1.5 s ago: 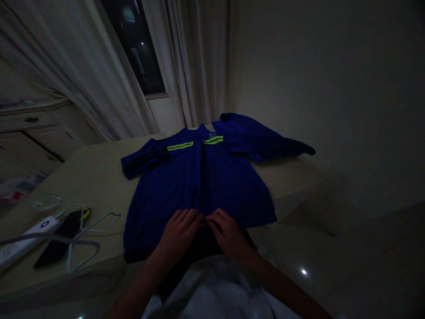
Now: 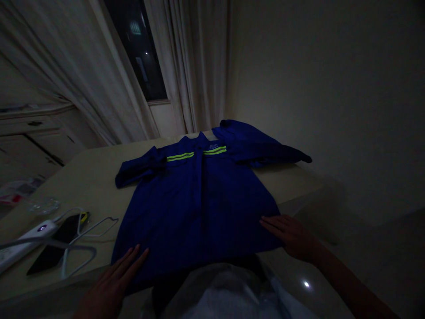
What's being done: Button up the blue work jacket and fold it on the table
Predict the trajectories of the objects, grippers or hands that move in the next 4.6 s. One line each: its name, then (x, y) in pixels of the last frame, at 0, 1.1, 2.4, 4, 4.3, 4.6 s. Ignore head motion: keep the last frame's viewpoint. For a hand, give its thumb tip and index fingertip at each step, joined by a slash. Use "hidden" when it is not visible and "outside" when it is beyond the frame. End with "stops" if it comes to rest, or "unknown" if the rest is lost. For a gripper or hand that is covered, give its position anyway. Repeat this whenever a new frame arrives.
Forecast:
blue work jacket with reflective stripes: (199, 195) (202, 184) (195, 182) (193, 181) (195, 183) (198, 184)
left hand: (115, 285)/(145, 254) (198, 145)/(196, 147) (193, 152)/(190, 151) (181, 143)/(180, 143) (196, 144)/(198, 143) (201, 151)/(202, 146)
right hand: (279, 234)/(260, 221) (245, 167)/(247, 172) (245, 169)/(247, 174) (245, 170)/(248, 175) (245, 169)/(247, 174) (254, 159)/(254, 161)

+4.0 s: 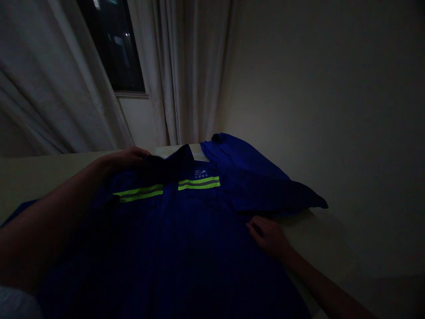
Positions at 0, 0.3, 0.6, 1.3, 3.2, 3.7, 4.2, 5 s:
blue work jacket with reflective stripes: (163, 244) (165, 249) (171, 254) (171, 269) (159, 265) (160, 277) (157, 262) (158, 289)
left hand: (152, 165)/(150, 164) (175, 171)/(178, 166) (182, 185)/(184, 173) (118, 241)/(123, 224) (50, 212)/(42, 215) (114, 164)/(124, 153) (90, 205)/(88, 207) outside/(64, 302)
right hand: (247, 224)/(251, 230) (248, 223)/(251, 229) (264, 212)/(262, 211) (316, 172)/(324, 165) (229, 205)/(223, 192) (224, 202)/(224, 190) (230, 189)/(230, 187) (257, 250)/(256, 231)

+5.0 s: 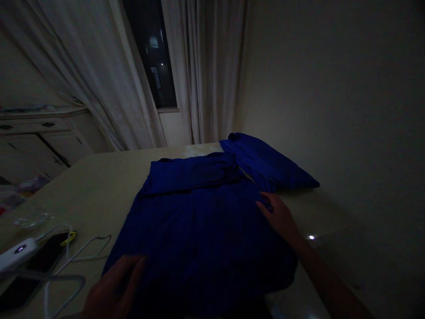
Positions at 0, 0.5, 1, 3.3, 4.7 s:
blue work jacket with reflective stripes: (196, 213) (199, 219) (199, 199) (267, 164) (177, 189)
folded blue work trousers: (269, 164) (269, 164) (269, 164) (228, 149) (137, 175)
right hand: (257, 201)/(259, 194) (287, 265)/(284, 253) (284, 149)/(277, 149) (236, 159)/(241, 150) (193, 159)/(198, 152)

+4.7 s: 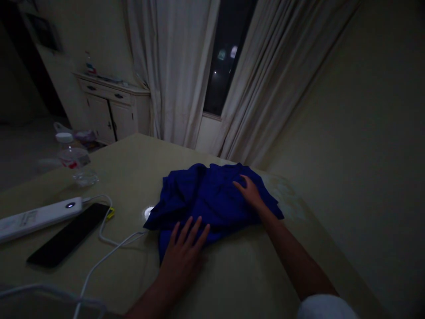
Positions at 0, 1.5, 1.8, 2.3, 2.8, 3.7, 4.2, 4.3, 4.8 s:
blue work jacket with reflective stripes: (209, 208) (236, 229) (246, 253) (234, 250) (248, 254) (240, 258) (261, 266) (274, 264) (251, 235)
folded blue work trousers: (186, 183) (175, 165) (172, 164) (166, 158) (160, 152) stops
left hand: (204, 253)/(209, 225) (183, 188)/(178, 186) (216, 191)/(217, 179) unknown
right hand: (233, 183)/(238, 176) (317, 253)/(311, 255) (330, 273)/(337, 269) (317, 270)/(317, 267) unknown

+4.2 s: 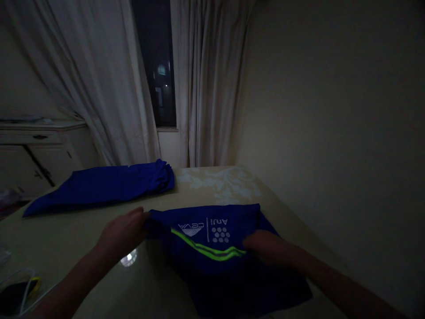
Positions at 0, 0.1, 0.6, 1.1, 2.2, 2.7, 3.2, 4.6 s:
blue work jacket with reflective stripes: (219, 253) (226, 246) (214, 228) (212, 232) (203, 246) stops
left hand: (145, 222)/(149, 218) (154, 188)/(156, 182) (171, 272)/(169, 256) (160, 262)/(162, 263) outside/(117, 307) outside/(117, 306) outside/(117, 306) outside/(115, 309)
right hand: (250, 241)/(245, 242) (248, 195)/(245, 194) (263, 247)/(267, 232) (271, 258)/(272, 250) (284, 269)/(282, 255) stops

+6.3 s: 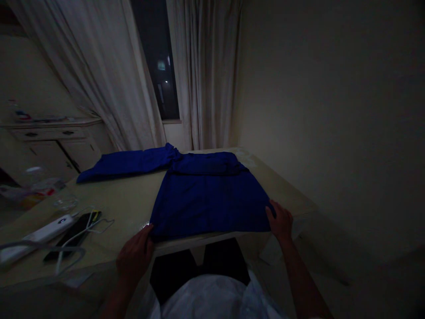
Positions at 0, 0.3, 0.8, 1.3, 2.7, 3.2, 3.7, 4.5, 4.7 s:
blue work jacket with reflective stripes: (208, 192) (208, 192) (208, 192) (208, 192) (204, 199) (210, 204) (211, 201) (206, 199) (207, 199)
right hand: (268, 207)/(268, 201) (268, 207)/(268, 201) (268, 207)/(268, 201) (268, 207)/(269, 201) (206, 163)/(207, 154) (207, 165)/(204, 165) (259, 160)/(260, 159) (200, 157)/(202, 149) (204, 157)/(207, 157)

